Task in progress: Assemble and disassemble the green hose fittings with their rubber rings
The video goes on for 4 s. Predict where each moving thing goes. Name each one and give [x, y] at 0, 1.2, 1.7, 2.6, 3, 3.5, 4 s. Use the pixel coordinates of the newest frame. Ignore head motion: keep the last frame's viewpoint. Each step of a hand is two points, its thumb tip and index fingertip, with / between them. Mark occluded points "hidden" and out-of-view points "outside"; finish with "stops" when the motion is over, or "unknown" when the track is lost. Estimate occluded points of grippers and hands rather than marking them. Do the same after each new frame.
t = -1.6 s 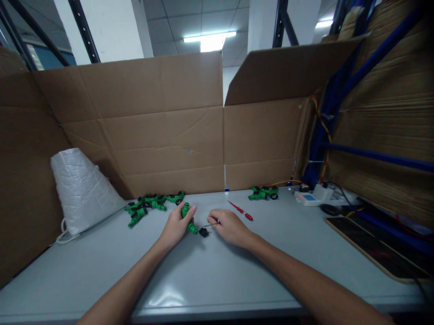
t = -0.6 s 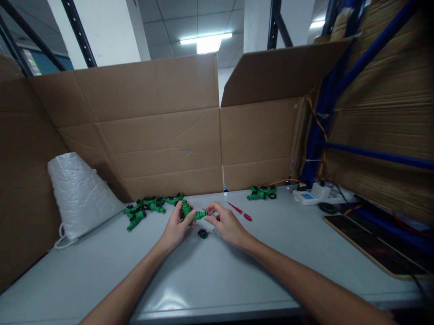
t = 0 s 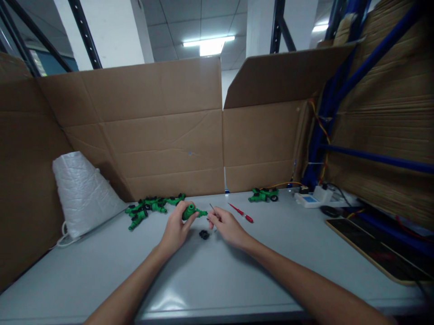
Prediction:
green hose fitting: [192, 212] [195, 224] [193, 220] [196, 219] [196, 215] [198, 218] [197, 219]
left hand: [197, 214]/[196, 211] [204, 221]/[204, 218] [202, 220]/[201, 214] [202, 221]/[202, 213] [200, 219]/[201, 209] [199, 221]/[203, 213] [200, 221]/[202, 213]
right hand: [209, 215]/[211, 224] [208, 216]/[209, 215] [208, 215]/[210, 217] [210, 216]/[211, 220] [208, 215]/[212, 221] stops

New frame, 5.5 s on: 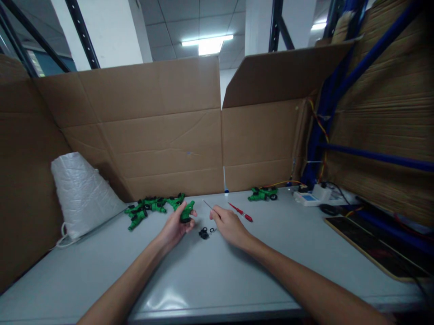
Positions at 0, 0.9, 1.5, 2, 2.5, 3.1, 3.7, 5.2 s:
green hose fitting: [186, 212] [181, 211] [195, 216] [200, 209] [196, 219] [199, 217] [202, 225] [197, 214]
blue and red handled screwdriver: [212, 209] [219, 218] hidden hidden hidden hidden hidden hidden
left hand: [187, 202]/[192, 210] [185, 202]/[184, 209] [203, 219]/[191, 214] [198, 213]/[195, 208] [201, 213]/[200, 221] [207, 222]/[205, 218] [209, 220]/[210, 232] [198, 210]/[200, 220]
right hand: [213, 213]/[211, 220] [222, 219]/[222, 218] [201, 233]/[208, 229] [209, 215]/[209, 218] [206, 218]/[209, 220] [209, 208]/[210, 225] [210, 211]/[211, 232] [205, 222]/[200, 214]

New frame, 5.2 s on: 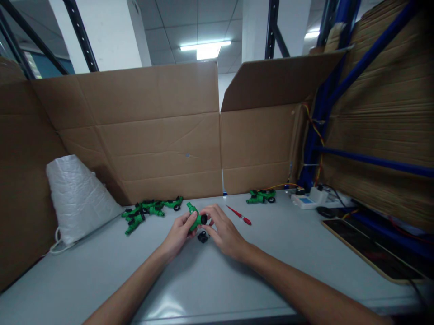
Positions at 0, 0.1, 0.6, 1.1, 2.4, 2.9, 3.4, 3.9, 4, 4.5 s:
left hand: [198, 213]/[199, 224] [197, 213]/[199, 225] [198, 214]/[197, 225] [199, 215]/[197, 221] [201, 219]/[199, 214] stops
right hand: [205, 226]/[199, 218] [205, 226]/[199, 218] [203, 224]/[205, 221] [211, 214]/[209, 212] [205, 221]/[205, 223] [203, 225]/[207, 231] [203, 226]/[205, 224] [203, 223]/[209, 232] [203, 222]/[209, 232] [204, 217]/[206, 229]

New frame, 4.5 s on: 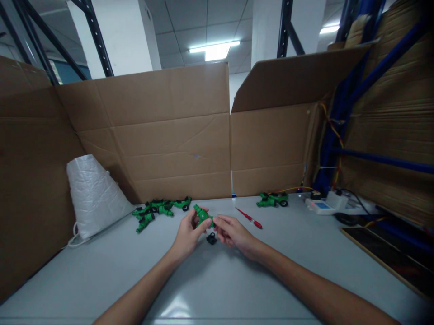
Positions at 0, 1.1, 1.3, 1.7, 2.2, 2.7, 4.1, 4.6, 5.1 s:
green hose fitting: [203, 217] [193, 214] [192, 212] [195, 217] stops
red screwdriver: [250, 218] hidden hidden [245, 215] [222, 211] [219, 219] stops
left hand: [212, 220]/[208, 212] [203, 212]/[195, 207] [200, 209]/[195, 207] [197, 206]/[201, 213] [196, 207]/[199, 207] [203, 212]/[205, 210] [203, 213]/[204, 209] [203, 216]/[206, 213] [202, 212]/[203, 210]
right hand: [214, 218]/[216, 230] [231, 212]/[232, 215] [235, 214]/[236, 213] [249, 211]/[245, 212] [224, 213]/[218, 213] [218, 221]/[215, 222] [216, 223]/[218, 226] [216, 225]/[217, 228] [218, 222]/[218, 226]

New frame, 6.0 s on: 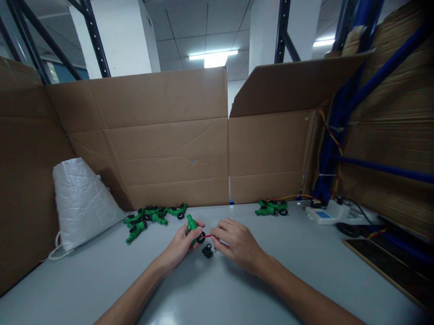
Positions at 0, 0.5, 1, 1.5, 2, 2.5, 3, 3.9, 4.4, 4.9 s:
left hand: [203, 228]/[203, 227] [204, 228]/[203, 227] [203, 229]/[203, 230] [202, 225]/[202, 225] [202, 229]/[202, 231] [202, 225]/[201, 227] [203, 227]/[201, 227] [203, 229]/[201, 234] [203, 227]/[203, 230] [208, 236]/[205, 233]

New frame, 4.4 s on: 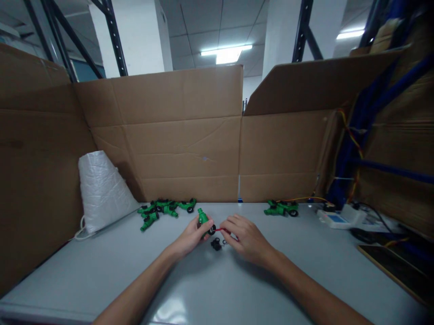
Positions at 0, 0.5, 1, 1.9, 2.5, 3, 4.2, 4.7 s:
green hose fitting: [205, 222] [206, 225] [208, 227] [204, 223] [197, 215] stops
red screwdriver: [224, 229] [229, 234] [225, 237] [231, 231] [245, 227] [239, 229] [239, 225] [248, 215]
left hand: [213, 221]/[211, 224] [217, 229]/[213, 226] [220, 233]/[215, 230] [216, 225]/[211, 225] [209, 216]/[204, 217] [209, 218]/[203, 215] [208, 216]/[201, 214] [207, 215]/[202, 215]
right hand: [222, 232]/[221, 235] [219, 235]/[226, 240] [213, 244]/[226, 243] [219, 233]/[232, 239] [234, 228]/[249, 235] [226, 230]/[242, 237] [227, 223]/[243, 233] [255, 218]/[250, 219]

